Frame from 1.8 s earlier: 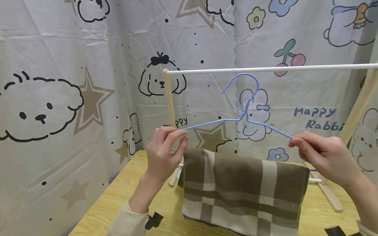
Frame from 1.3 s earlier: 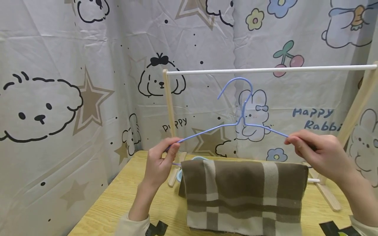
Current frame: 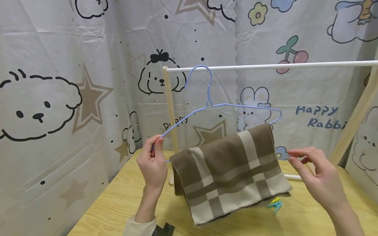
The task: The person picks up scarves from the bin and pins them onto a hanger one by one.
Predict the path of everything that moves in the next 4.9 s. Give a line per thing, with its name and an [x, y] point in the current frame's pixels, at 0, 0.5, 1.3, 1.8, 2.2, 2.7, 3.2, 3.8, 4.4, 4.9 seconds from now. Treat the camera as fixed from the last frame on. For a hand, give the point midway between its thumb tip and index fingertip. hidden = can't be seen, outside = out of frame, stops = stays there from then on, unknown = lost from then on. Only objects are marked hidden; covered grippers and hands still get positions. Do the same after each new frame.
blue wire hanger: [210, 108] [198, 104] [202, 107] [202, 107] stops
brown plaid scarf: [228, 173] [214, 165] stops
light blue clothespin: [275, 206] [275, 206] [275, 206] [276, 206] [275, 203] [276, 203] [272, 201] [273, 200] [267, 185] [253, 160]
left hand: [164, 137] [155, 136] [158, 136] stops
right hand: [285, 155] [270, 178] [267, 198] [270, 203] [269, 202] [268, 203] [268, 200] [267, 201] [264, 183] [253, 162]

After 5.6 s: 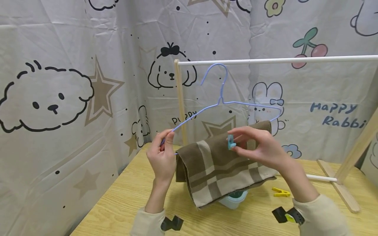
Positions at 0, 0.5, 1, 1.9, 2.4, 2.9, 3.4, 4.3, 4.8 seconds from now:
blue wire hanger: [221, 104] [222, 105] [225, 106] [232, 108] [223, 104] [213, 100] [213, 101] [217, 103] [218, 104]
brown plaid scarf: [227, 164] [227, 165] [228, 166] [229, 167] [226, 165] [219, 161] stops
light blue clothespin: [231, 142] [208, 140] [194, 142] [193, 152] [188, 147] [182, 145] [182, 145] [184, 145] [185, 146]
left hand: [174, 132] [176, 133] [178, 133] [183, 135] [178, 132] [171, 131] [172, 131] [174, 132] [175, 132]
right hand: [230, 142] [209, 140] [195, 141] [192, 147] [204, 144] [233, 154] [257, 165] [271, 175] [274, 184]

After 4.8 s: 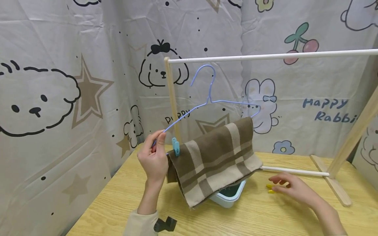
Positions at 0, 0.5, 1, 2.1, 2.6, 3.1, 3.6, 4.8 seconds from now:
brown plaid scarf: [214, 162] [214, 162] [214, 162] [214, 163] [215, 164] [214, 165] [215, 166] [220, 168]
yellow clothespin: [272, 188] [275, 190] [275, 175] [260, 134] [253, 122] [251, 122] [254, 126] [256, 122]
right hand: [267, 182] [271, 189] [271, 175] [264, 136] [259, 123] [254, 122] [259, 126] [267, 122]

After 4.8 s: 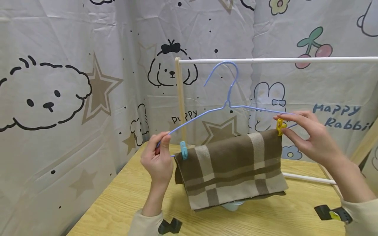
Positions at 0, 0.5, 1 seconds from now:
brown plaid scarf: [231, 170] [240, 175] hidden
yellow clothespin: [281, 127] [292, 132] hidden
right hand: [279, 126] [296, 118] unknown

